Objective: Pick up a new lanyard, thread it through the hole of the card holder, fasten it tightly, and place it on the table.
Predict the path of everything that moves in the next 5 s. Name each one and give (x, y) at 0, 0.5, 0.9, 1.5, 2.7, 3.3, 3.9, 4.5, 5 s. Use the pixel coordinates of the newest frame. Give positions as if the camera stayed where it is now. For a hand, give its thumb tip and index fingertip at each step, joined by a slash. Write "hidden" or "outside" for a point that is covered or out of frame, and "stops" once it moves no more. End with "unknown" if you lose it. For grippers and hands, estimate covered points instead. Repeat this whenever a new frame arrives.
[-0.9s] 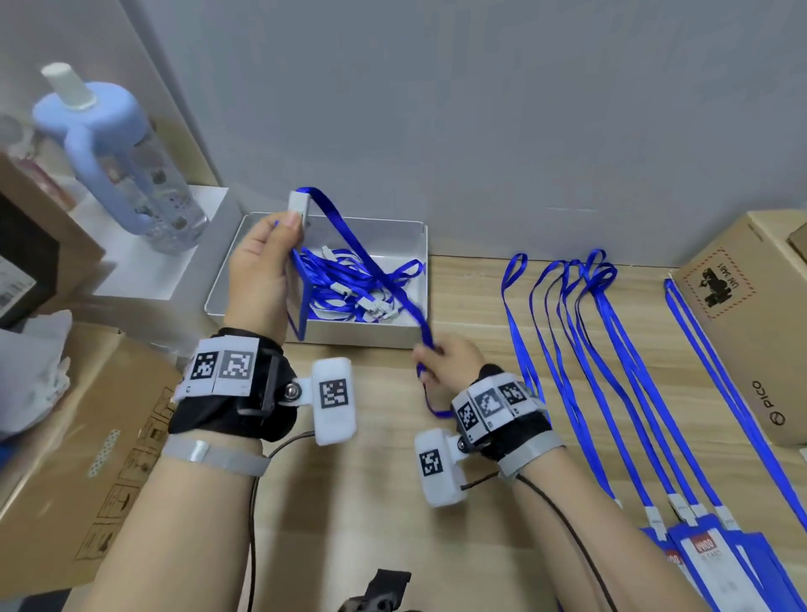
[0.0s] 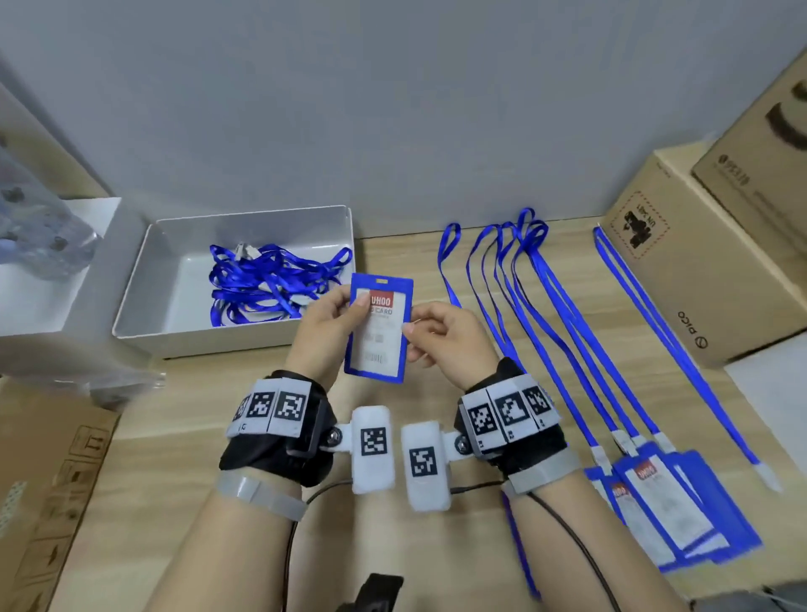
blue card holder: (378, 328) (570, 384) (588, 388) (442, 377) (355, 443) (383, 421) (380, 399) (371, 393) (364, 396)
blue lanyard with white clip: (678, 351) (719, 342) (708, 346) (563, 377) (376, 504) (414, 477) (409, 455) (403, 457) (402, 458)
left hand: (369, 296)/(381, 293) (543, 353)/(554, 353) (556, 357)/(566, 355) (416, 351)/(394, 300) (387, 398)/(393, 401) (407, 376)/(411, 382) (392, 368)/(403, 366) (361, 352)/(376, 342) (370, 353)/(388, 342)
right hand: (404, 325)/(402, 318) (743, 446)/(742, 420) (745, 473)/(744, 452) (530, 351)/(540, 330) (393, 382)/(381, 359) (405, 367)/(399, 348) (416, 337)/(402, 332) (414, 346)/(413, 357) (400, 368)/(401, 379)

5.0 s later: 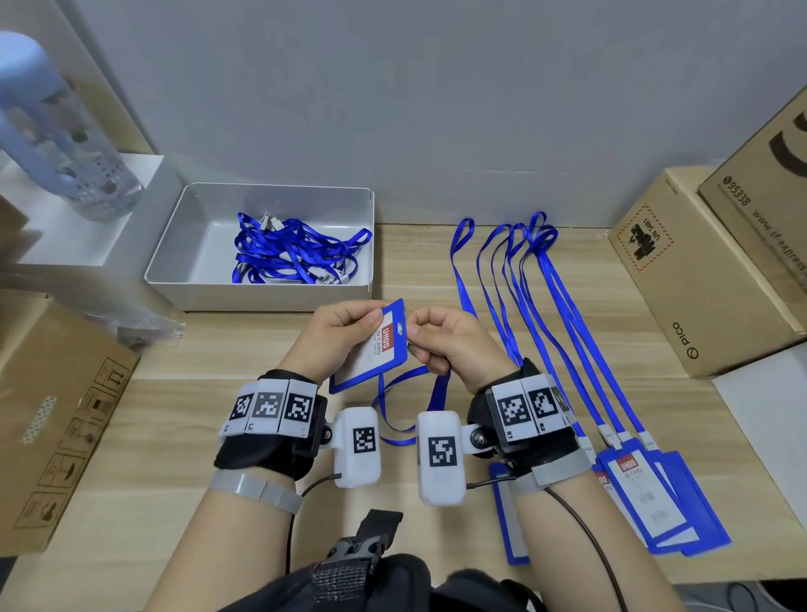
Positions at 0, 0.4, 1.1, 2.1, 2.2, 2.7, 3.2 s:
blue card holder: (372, 346) (377, 354) (382, 359) (478, 493) (475, 517) (478, 518) (484, 510)
blue lanyard with white clip: (406, 381) (417, 398) (423, 390) (444, 316) (441, 324) (442, 332) (442, 340)
left hand: (379, 312)/(397, 304) (386, 322)/(404, 305) (399, 334)/(393, 331) (441, 226)/(454, 220) (440, 231)/(455, 218) unknown
right hand: (406, 326)/(407, 334) (385, 321)/(410, 321) (408, 321)/(421, 307) (479, 479)/(505, 494) (481, 501)/(508, 518) (485, 497)/(494, 497) (515, 470)/(518, 467)

